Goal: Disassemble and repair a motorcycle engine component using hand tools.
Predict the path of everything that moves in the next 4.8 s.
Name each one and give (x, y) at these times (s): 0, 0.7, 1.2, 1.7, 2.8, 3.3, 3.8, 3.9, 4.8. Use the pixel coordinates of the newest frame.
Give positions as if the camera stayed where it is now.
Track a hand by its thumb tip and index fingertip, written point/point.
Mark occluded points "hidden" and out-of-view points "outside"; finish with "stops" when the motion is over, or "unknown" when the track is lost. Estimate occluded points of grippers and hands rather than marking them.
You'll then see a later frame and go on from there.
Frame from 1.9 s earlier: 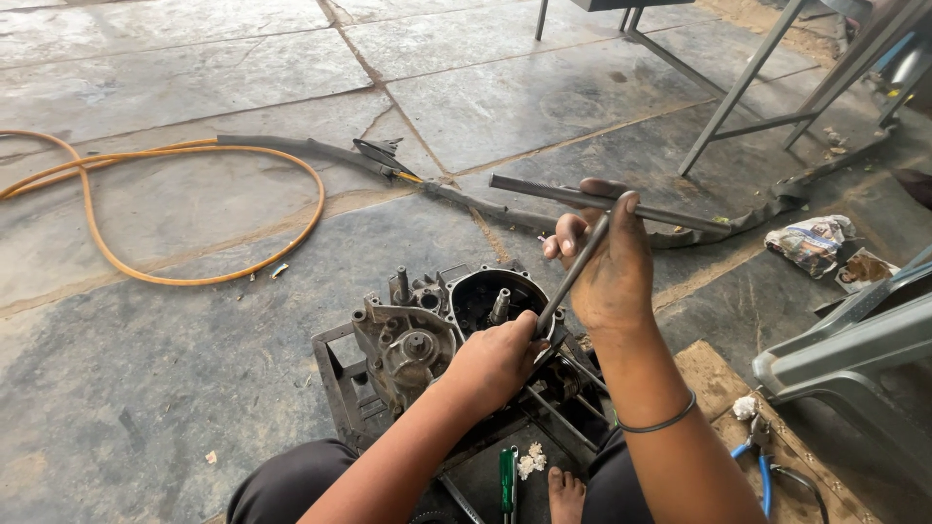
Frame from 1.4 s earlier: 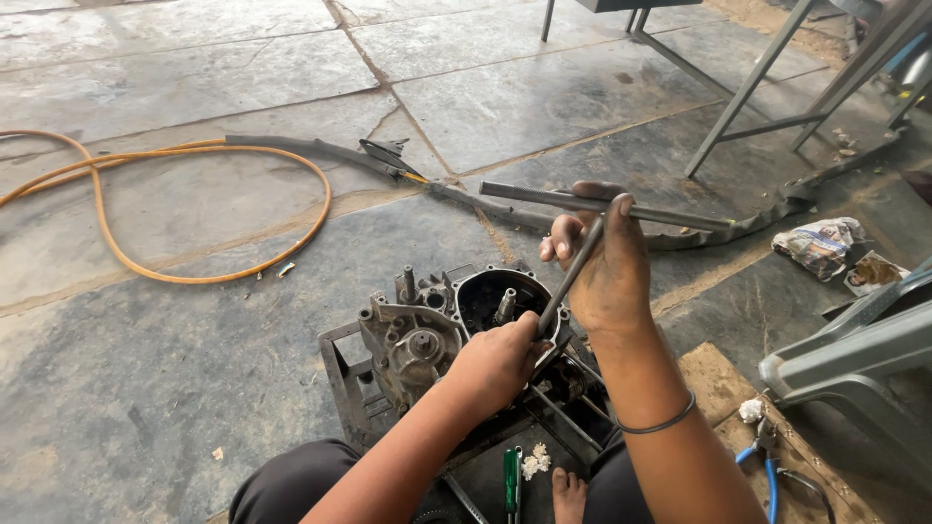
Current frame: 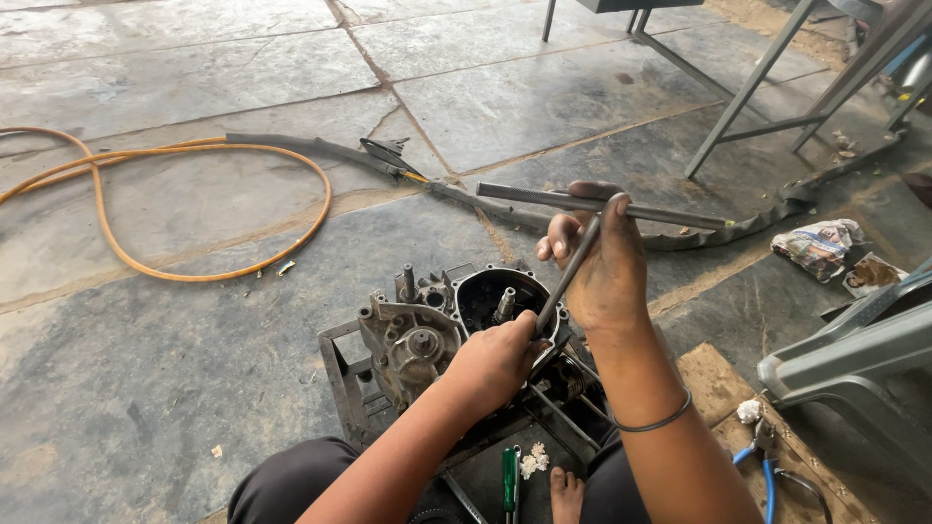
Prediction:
metal T-handle socket wrench: (582, 250) (585, 252) (548, 269) (575, 249) (552, 245) (569, 251) (589, 239) (573, 249) (485, 209)
left hand: (545, 345)/(527, 335) (544, 346)/(529, 334) (536, 347)/(522, 336) (521, 336)/(525, 323) (527, 324)/(513, 317) (539, 342)/(522, 333) (557, 331)/(551, 295) (551, 331)/(546, 300) unknown
right hand: (628, 207)/(576, 194) (622, 204)/(579, 187) (532, 225)/(550, 191) (591, 222)/(577, 190) (775, 192)/(777, 187) (633, 212)/(630, 198) (595, 197)/(578, 180) (592, 215)/(542, 190) (573, 214)/(507, 225)

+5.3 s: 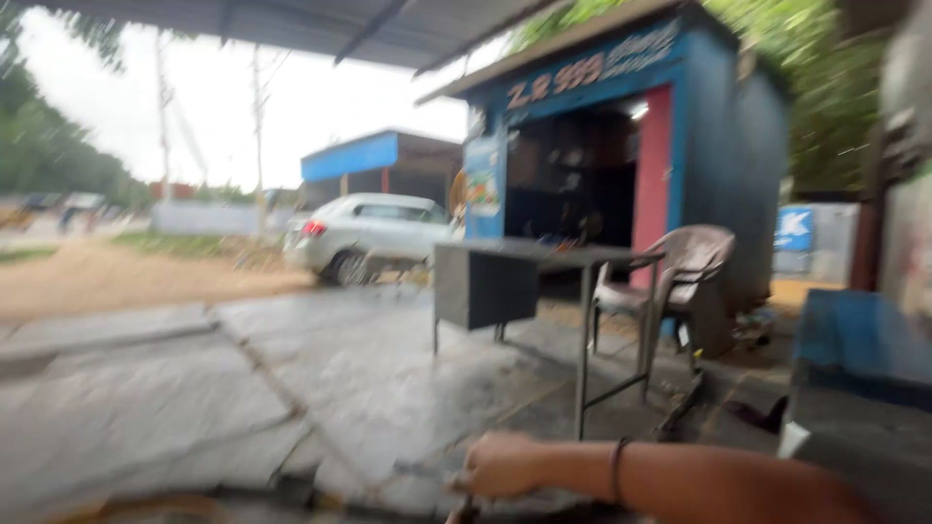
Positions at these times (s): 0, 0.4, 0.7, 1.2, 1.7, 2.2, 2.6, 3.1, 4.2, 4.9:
metal T-handle socket wrench: (463, 507) (490, 503) (502, 520) (496, 493) (496, 504) (527, 503) (512, 498) (505, 500) (488, 503) (506, 517)
right hand: (452, 487)/(492, 493) (529, 494)/(474, 509) outside/(504, 516) (506, 491)/(475, 500) (563, 514)/(523, 503) (534, 480)/(510, 482) (513, 477)/(487, 484) (508, 479)/(484, 485) outside/(498, 488) (625, 520)/(571, 515)

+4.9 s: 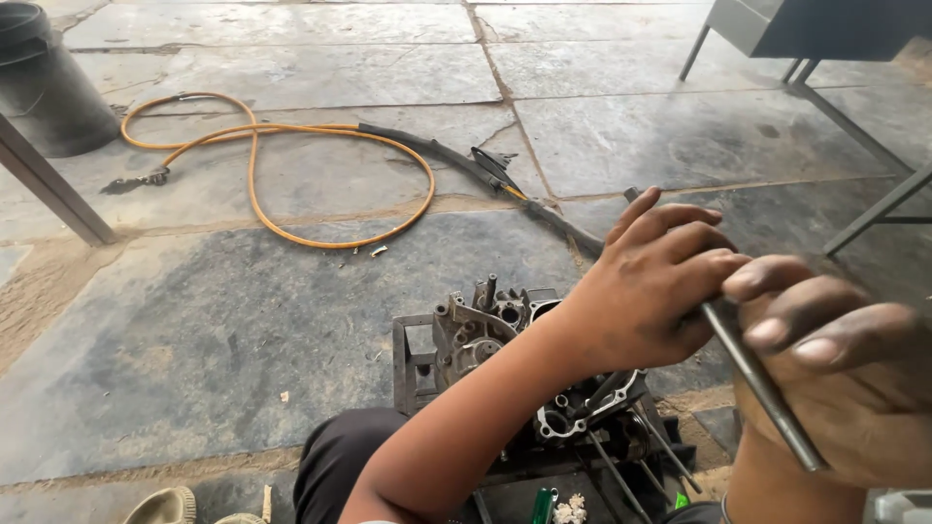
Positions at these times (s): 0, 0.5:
metal T-handle socket wrench: (696, 303) (729, 297)
left hand: (724, 307)/(740, 266) (729, 318)/(761, 288)
right hand: outside/(822, 354) outside/(805, 507)

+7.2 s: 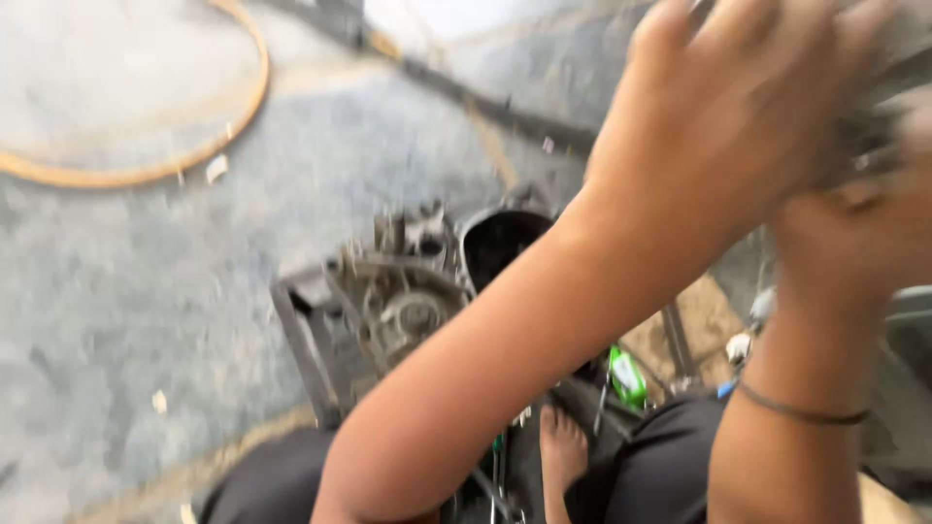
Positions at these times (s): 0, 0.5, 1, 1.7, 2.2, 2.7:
metal T-handle socket wrench: (837, 146) (856, 72) (748, 153) (716, 156) (576, 203) (517, 119)
left hand: (787, 86)/(822, 8) (866, 96)/(831, 12) (878, 69)/outside (669, 287)/(697, 171) (627, 268)/(610, 233) (617, 214)/(586, 196)
right hand: (818, 103)/(845, 154) (885, 52)/(875, 116) (812, 103)/(892, 95) (764, 110)/(765, 121) (594, 214)/(635, 198) (628, 286)/(618, 269)

